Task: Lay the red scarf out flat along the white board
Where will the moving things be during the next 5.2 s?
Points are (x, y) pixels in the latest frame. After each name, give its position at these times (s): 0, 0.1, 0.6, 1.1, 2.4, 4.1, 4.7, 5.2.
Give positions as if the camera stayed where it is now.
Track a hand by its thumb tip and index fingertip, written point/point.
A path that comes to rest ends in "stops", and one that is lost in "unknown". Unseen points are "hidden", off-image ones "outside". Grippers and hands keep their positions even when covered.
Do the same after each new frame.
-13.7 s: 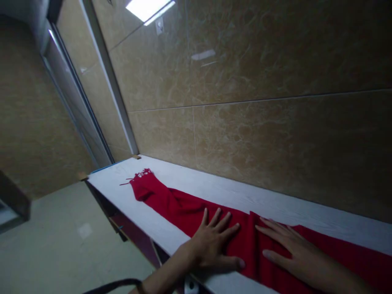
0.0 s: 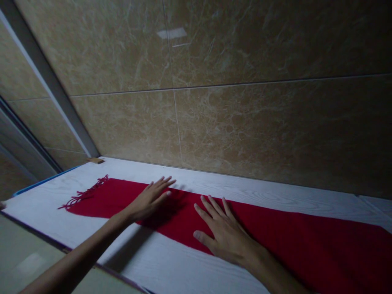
red fringed scarf: (251, 233) (244, 228) (209, 217) (198, 211) (157, 199) (212, 221) (223, 227) (226, 228)
left hand: (168, 194)/(173, 183) (136, 183)/(137, 183) (113, 178)/(114, 179) (104, 180)/(104, 181) unknown
right hand: (191, 234)/(193, 206) (181, 239)/(180, 213) (151, 242)/(144, 232) (159, 217)/(154, 205) (130, 169)/(130, 175) (206, 236)/(203, 208) (196, 233)/(193, 210) (176, 231)/(177, 207)

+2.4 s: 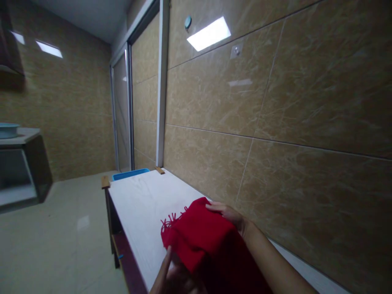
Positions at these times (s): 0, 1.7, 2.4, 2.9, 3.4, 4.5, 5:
red fringed scarf: (224, 257) outside outside outside outside outside outside
right hand: (204, 206)/(198, 208) outside outside outside/(237, 278) outside/(246, 284) outside/(208, 254) (208, 273)/(212, 244)

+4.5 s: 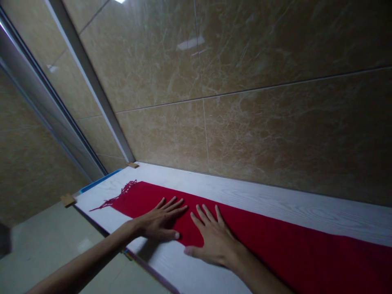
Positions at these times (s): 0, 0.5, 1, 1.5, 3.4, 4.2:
red fringed scarf: (251, 243) (251, 241) (240, 231) (235, 233) (271, 256) (283, 260)
left hand: (178, 230)/(187, 203) (169, 195)/(173, 187) (169, 186)/(169, 188) (150, 190)/(150, 184) unknown
right hand: (182, 249)/(191, 213) (190, 226)/(192, 204) (147, 237)/(149, 217) (176, 226)/(177, 205) (355, 277)/(337, 238) (303, 282)/(284, 226)

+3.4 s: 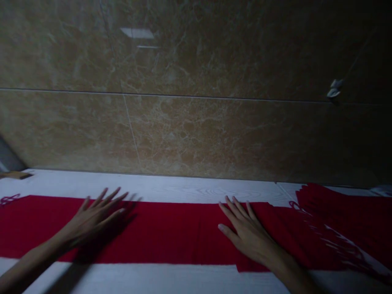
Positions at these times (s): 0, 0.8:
right hand: (216, 226)/(218, 205) (185, 242)/(189, 206)

